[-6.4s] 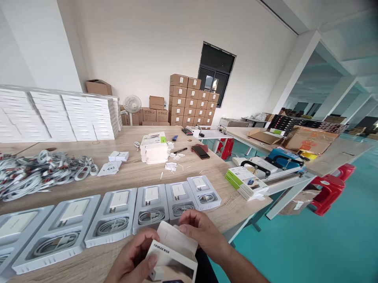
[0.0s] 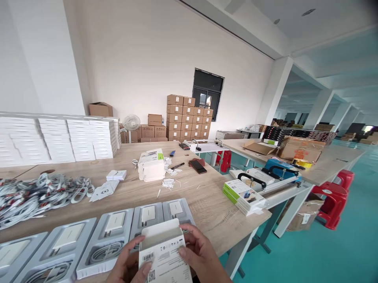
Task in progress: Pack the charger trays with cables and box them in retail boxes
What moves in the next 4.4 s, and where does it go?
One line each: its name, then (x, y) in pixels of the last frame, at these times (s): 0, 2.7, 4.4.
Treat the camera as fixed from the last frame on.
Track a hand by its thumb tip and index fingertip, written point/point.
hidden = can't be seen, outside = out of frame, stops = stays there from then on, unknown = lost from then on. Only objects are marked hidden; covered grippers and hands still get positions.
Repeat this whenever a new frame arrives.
white and green retail box: (164, 258) outside (240, 186)
right hand: (183, 251)/(180, 228) (175, 273)/(163, 270) (248, 203)/(248, 184)

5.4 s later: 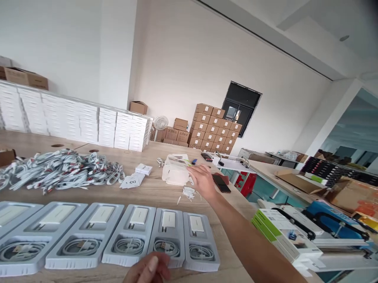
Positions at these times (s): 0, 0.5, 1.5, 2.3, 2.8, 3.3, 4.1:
white and green retail box: (177, 160) outside outside outside outside outside outside
right hand: (191, 178)/(186, 174) outside/(194, 271) outside (211, 223)/(209, 227) (217, 206)/(213, 203) (182, 188)/(184, 185) (179, 266)/(171, 263)

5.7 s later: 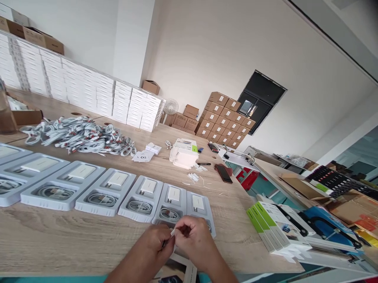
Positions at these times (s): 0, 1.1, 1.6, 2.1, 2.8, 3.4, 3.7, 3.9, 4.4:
white and green retail box: (176, 273) (176, 262) (174, 259) (176, 259) (169, 257) (170, 261) (174, 263) stops
small white hang tab: (173, 234) (175, 236) (175, 228) (179, 228) (177, 233) (178, 236) (182, 242) stops
left hand: (174, 238)/(164, 253) (175, 230)/(164, 248) (174, 224)/(167, 243) (175, 229)/(178, 219) (171, 224)/(176, 226) (177, 239)/(175, 229) (176, 243)/(177, 236) (176, 242)/(177, 234) (175, 240)/(178, 234)
right hand: (179, 233)/(174, 236) (215, 186)/(214, 186) (207, 200)/(203, 197) (192, 224)/(188, 226) (190, 240)/(182, 235) (191, 236)/(185, 233) (188, 252)/(188, 226) (189, 246)/(188, 226) (189, 241)/(186, 227)

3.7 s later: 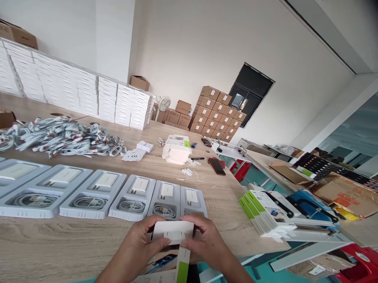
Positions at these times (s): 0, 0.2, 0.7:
right hand: (181, 245)/(181, 221) (182, 240)/(180, 220) (182, 235)/(179, 222)

